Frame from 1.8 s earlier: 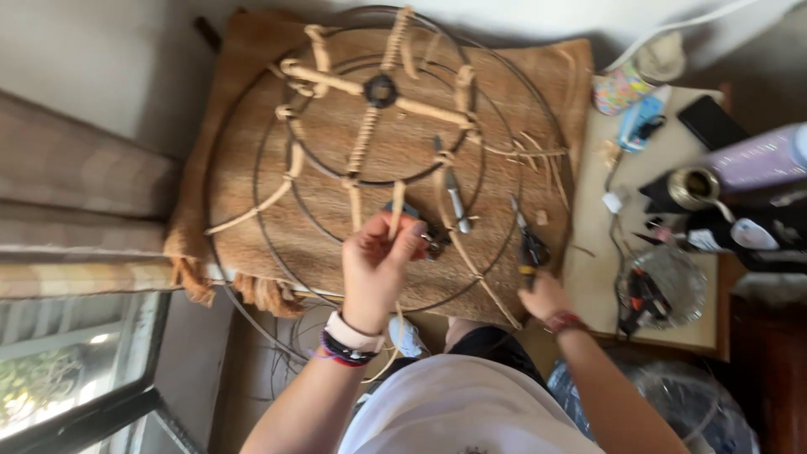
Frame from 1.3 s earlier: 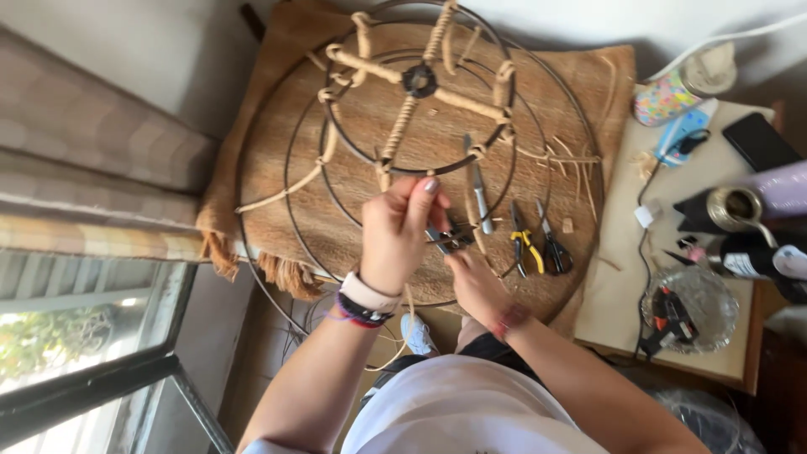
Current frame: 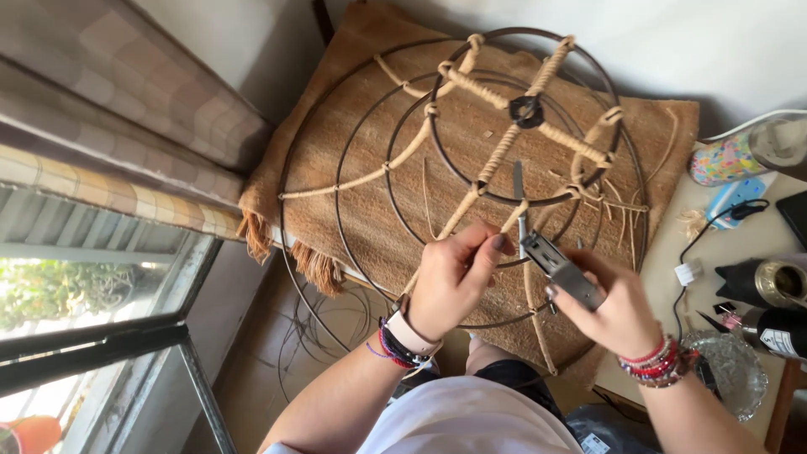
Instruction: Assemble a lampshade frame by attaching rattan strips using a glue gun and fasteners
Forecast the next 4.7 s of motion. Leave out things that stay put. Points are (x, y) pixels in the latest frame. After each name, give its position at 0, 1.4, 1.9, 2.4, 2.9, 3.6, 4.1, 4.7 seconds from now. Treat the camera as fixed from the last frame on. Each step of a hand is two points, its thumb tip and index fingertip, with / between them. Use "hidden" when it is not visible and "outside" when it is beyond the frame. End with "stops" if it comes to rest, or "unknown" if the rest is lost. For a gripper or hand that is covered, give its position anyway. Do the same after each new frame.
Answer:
yellow and black pliers: (563, 279) (563, 279) (563, 279) (563, 279) (554, 270) (600, 299) (550, 279) (552, 282)
gray metal stapler: (559, 270) (555, 257) (512, 325) (494, 295) (480, 271) stops
left hand: (499, 239)/(509, 255) (496, 245)/(503, 251) (508, 245)/(519, 221) (503, 245)/(504, 226) (514, 239)/(513, 230) (510, 240)/(507, 243) (504, 229)/(505, 233) (508, 227)/(508, 226)
right hand: (551, 293)/(557, 262) (555, 280)/(558, 245) (520, 351)/(518, 342) (453, 281)/(458, 255) (545, 304)/(571, 278) (617, 340)/(607, 314) (577, 323)/(584, 281) (578, 322)/(586, 291)

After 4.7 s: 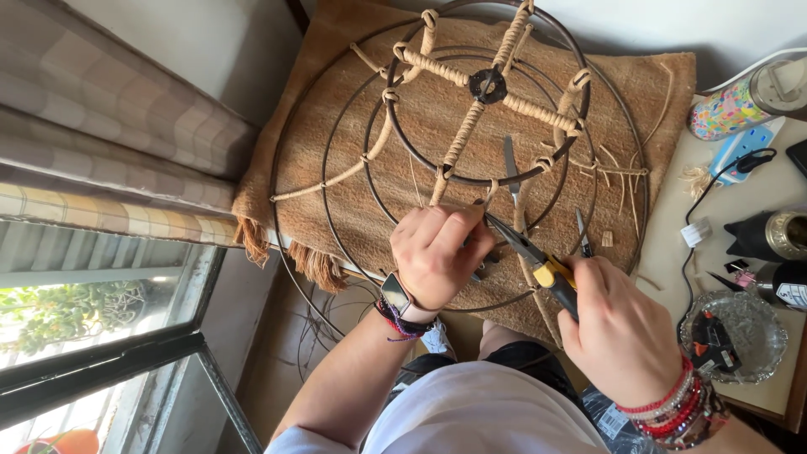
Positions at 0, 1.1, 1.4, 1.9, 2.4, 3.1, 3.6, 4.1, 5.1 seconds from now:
yellow and black pliers: (540, 265) (584, 316) (574, 298) (548, 264) stops
black tweezers: (724, 281) (724, 281) (724, 281) (724, 281) (720, 280) (715, 294) (592, 286) (526, 254) (511, 245)
long thin rattan strip: (490, 193) (490, 198) (472, 206) (472, 206) (472, 206) (472, 206) (472, 206) (487, 203) (492, 213)
left hand: (480, 215)/(480, 215) (495, 212)/(509, 222) (493, 254)/(455, 221) (685, 347)/(701, 332) (708, 282)/(710, 269) (720, 297)/(728, 290) (452, 242)/(452, 211) (472, 230)/(480, 214) (468, 237)/(475, 223)
right hand: (569, 304)/(573, 271) (598, 348)/(589, 329) (558, 316)/(572, 304) (634, 344)/(649, 311) (746, 344)/(764, 310) (703, 301)/(701, 282) (596, 291)/(583, 267) (540, 261)/(528, 242) (540, 274)/(526, 251)

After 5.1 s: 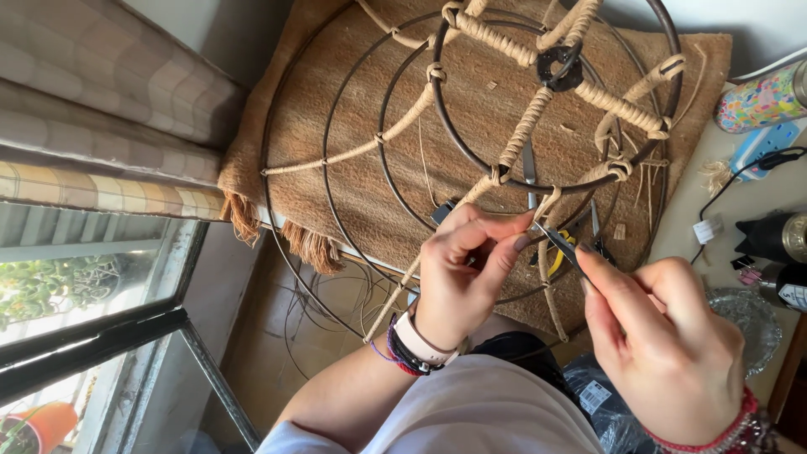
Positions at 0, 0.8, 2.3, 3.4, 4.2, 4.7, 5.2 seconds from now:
black tweezers: (564, 246) (566, 238) (568, 239) (559, 232) (503, 268) hidden hidden
long thin rattan strip: (545, 208) (547, 205) (541, 201) (542, 203) (535, 204) stops
right hand: (595, 281)/(584, 255) (646, 272)/(590, 242) (612, 262)/(579, 239) (601, 264)/(580, 238) (508, 277)/(496, 241) (494, 265)/(495, 247) (485, 295)/(494, 262)

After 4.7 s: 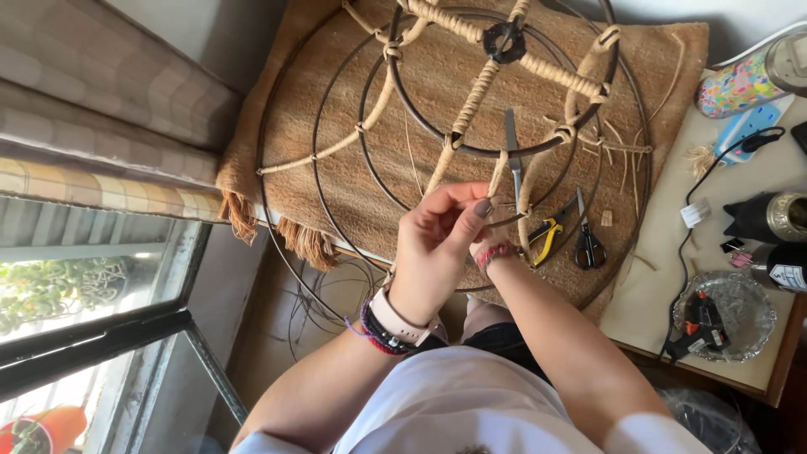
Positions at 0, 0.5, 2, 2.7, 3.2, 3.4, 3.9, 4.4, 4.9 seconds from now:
gray metal stapler: hidden hidden (530, 207) (529, 207) (554, 237) (557, 271) (473, 269) (476, 263) (479, 256)
left hand: (492, 202)/(496, 187) (497, 213)/(492, 193) (465, 192)/(470, 190) (467, 195)/(472, 193) (481, 200)/(479, 181) (487, 204)/(491, 183) (495, 201)/(498, 172) (493, 202)/(493, 179) (493, 204)/(492, 194)
right hand: (485, 255)/(485, 238) (476, 284)/(484, 252) (533, 232)/(539, 197) (540, 220)/(549, 215) (550, 271)/(550, 245) (552, 303)/(546, 280) (470, 287)/(479, 237) (452, 240)/(453, 216) (480, 229)/(472, 222)

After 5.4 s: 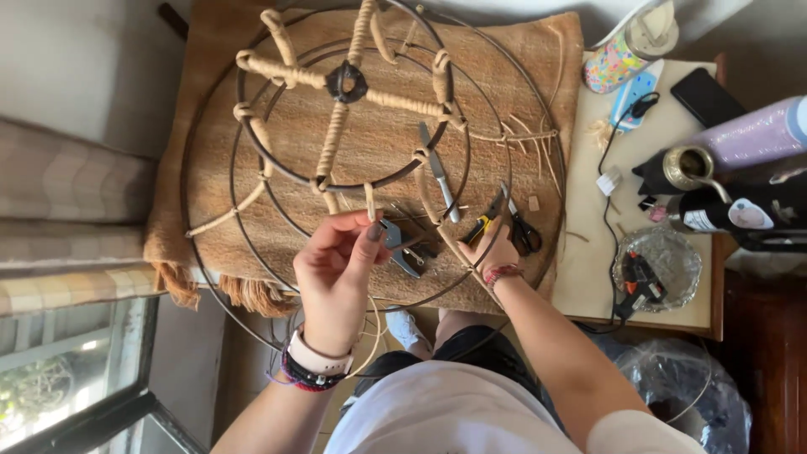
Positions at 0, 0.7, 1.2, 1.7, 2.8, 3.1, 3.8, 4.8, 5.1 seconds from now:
yellow and black pliers: (484, 223) (488, 263) (450, 257) (465, 257) (478, 241) (555, 252) (504, 254) stops
gray metal stapler: (401, 248) (401, 248) (401, 248) (401, 248) (401, 248) (401, 248) hidden (468, 228) (445, 223)
long thin rattan strip: (371, 204) (381, 198) (387, 197) (391, 197) (397, 202) (393, 197) (385, 197) (384, 200) (394, 201)
left hand: (376, 229)/(377, 218) (366, 228)/(368, 227) (364, 224)/(362, 222) (368, 224)/(366, 225) (378, 233)/(392, 225) (387, 218)/(400, 225) (363, 245)/(387, 222) (361, 241)/(380, 239) (357, 234)/(370, 232)
right hand: (455, 244)/(499, 217) (509, 292)/(496, 264) (482, 293)/(474, 245) (499, 287)/(487, 259) (507, 259)/(491, 225) (542, 279)/(547, 268) (399, 270)/(394, 255) (470, 249)/(472, 225) (445, 243)/(444, 215)

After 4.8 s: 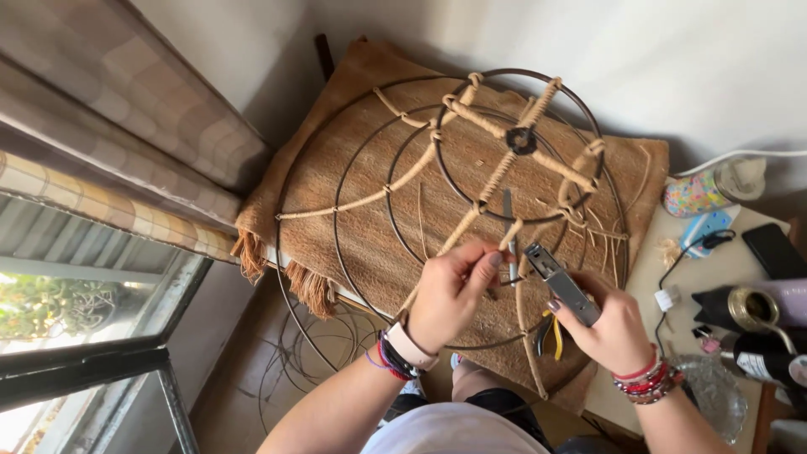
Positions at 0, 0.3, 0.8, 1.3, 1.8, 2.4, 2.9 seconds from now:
gray metal stapler: (562, 285) (544, 263) (535, 255) (531, 256) (549, 276) (571, 351) (624, 360)
long thin rattan strip: (509, 236) (518, 239) (520, 241) (519, 236) (513, 240) (490, 236) (464, 251)
left hand: (500, 259)/(511, 263) (498, 252)/(503, 255) (495, 250)/(497, 250) (491, 247)/(495, 252) (493, 251)/(512, 261) (487, 264)/(488, 248) (578, 382)/(609, 371)
right hand: (557, 305)/(563, 285) (543, 290)/(547, 267) (541, 287)/(545, 257) (541, 280)/(551, 273) (545, 309)/(551, 279) (547, 383)/(548, 362) (594, 378)/(614, 364)

